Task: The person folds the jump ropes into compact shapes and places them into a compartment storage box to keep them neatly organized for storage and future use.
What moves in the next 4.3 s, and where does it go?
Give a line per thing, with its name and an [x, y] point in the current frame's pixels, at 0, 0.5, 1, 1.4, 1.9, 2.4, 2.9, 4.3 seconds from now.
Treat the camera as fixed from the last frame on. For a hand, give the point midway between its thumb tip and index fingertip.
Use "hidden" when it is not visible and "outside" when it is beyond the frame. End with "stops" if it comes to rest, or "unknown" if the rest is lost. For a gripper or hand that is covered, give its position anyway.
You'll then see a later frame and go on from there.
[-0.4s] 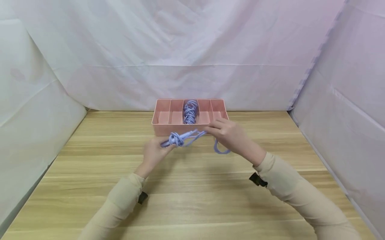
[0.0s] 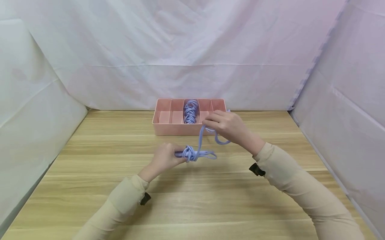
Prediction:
light blue jump rope: [192, 153] [200, 164] [192, 138] [174, 124] [167, 120] [166, 119] [162, 120] [193, 159]
left hand: [188, 158] [197, 168] [186, 143] [172, 129] [165, 124] [164, 123] [160, 123] [186, 164]
right hand: [205, 125] [197, 129] [193, 144] [191, 150] [198, 154] [202, 162] [203, 152] [199, 128]

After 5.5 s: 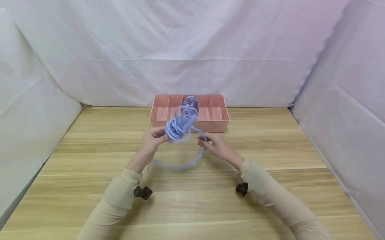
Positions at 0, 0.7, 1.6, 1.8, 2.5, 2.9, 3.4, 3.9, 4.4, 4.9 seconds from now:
light blue jump rope: [178, 127] [161, 119] [175, 137] [186, 148] [200, 168] [202, 166] [192, 140] [177, 129] [172, 131] [186, 149]
left hand: [173, 134] [157, 125] [169, 141] [179, 152] [194, 169] [196, 166] [186, 145] [172, 136] [169, 136] [180, 152]
right hand: [199, 142] [200, 146] [204, 143] [199, 140] [196, 129] [192, 135] unknown

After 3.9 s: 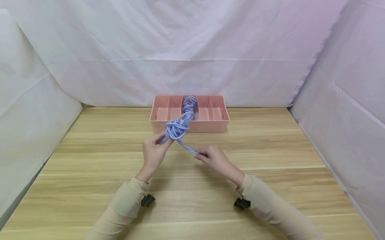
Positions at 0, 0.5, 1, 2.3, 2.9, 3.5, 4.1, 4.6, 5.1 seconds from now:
light blue jump rope: [177, 129] [172, 131] [186, 148] [189, 146] [189, 147] [189, 150] [190, 154] [192, 153] [183, 142]
left hand: [173, 135] [169, 136] [181, 152] [184, 156] [187, 157] [184, 160] [183, 163] [184, 162] [175, 150]
right hand: [194, 156] [207, 158] [202, 139] [201, 130] [202, 123] [199, 137] [202, 134] [201, 134] [209, 131]

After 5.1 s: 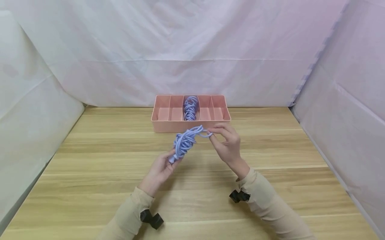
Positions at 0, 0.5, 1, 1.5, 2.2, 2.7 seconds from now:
light blue jump rope: [185, 142] [180, 129] [189, 129] [202, 114] [208, 107] [208, 105]
left hand: [176, 150] [173, 140] [188, 140] [200, 128] [207, 119] [207, 115]
right hand: [210, 131] [193, 146] [192, 140] [205, 123] [215, 113] [215, 110]

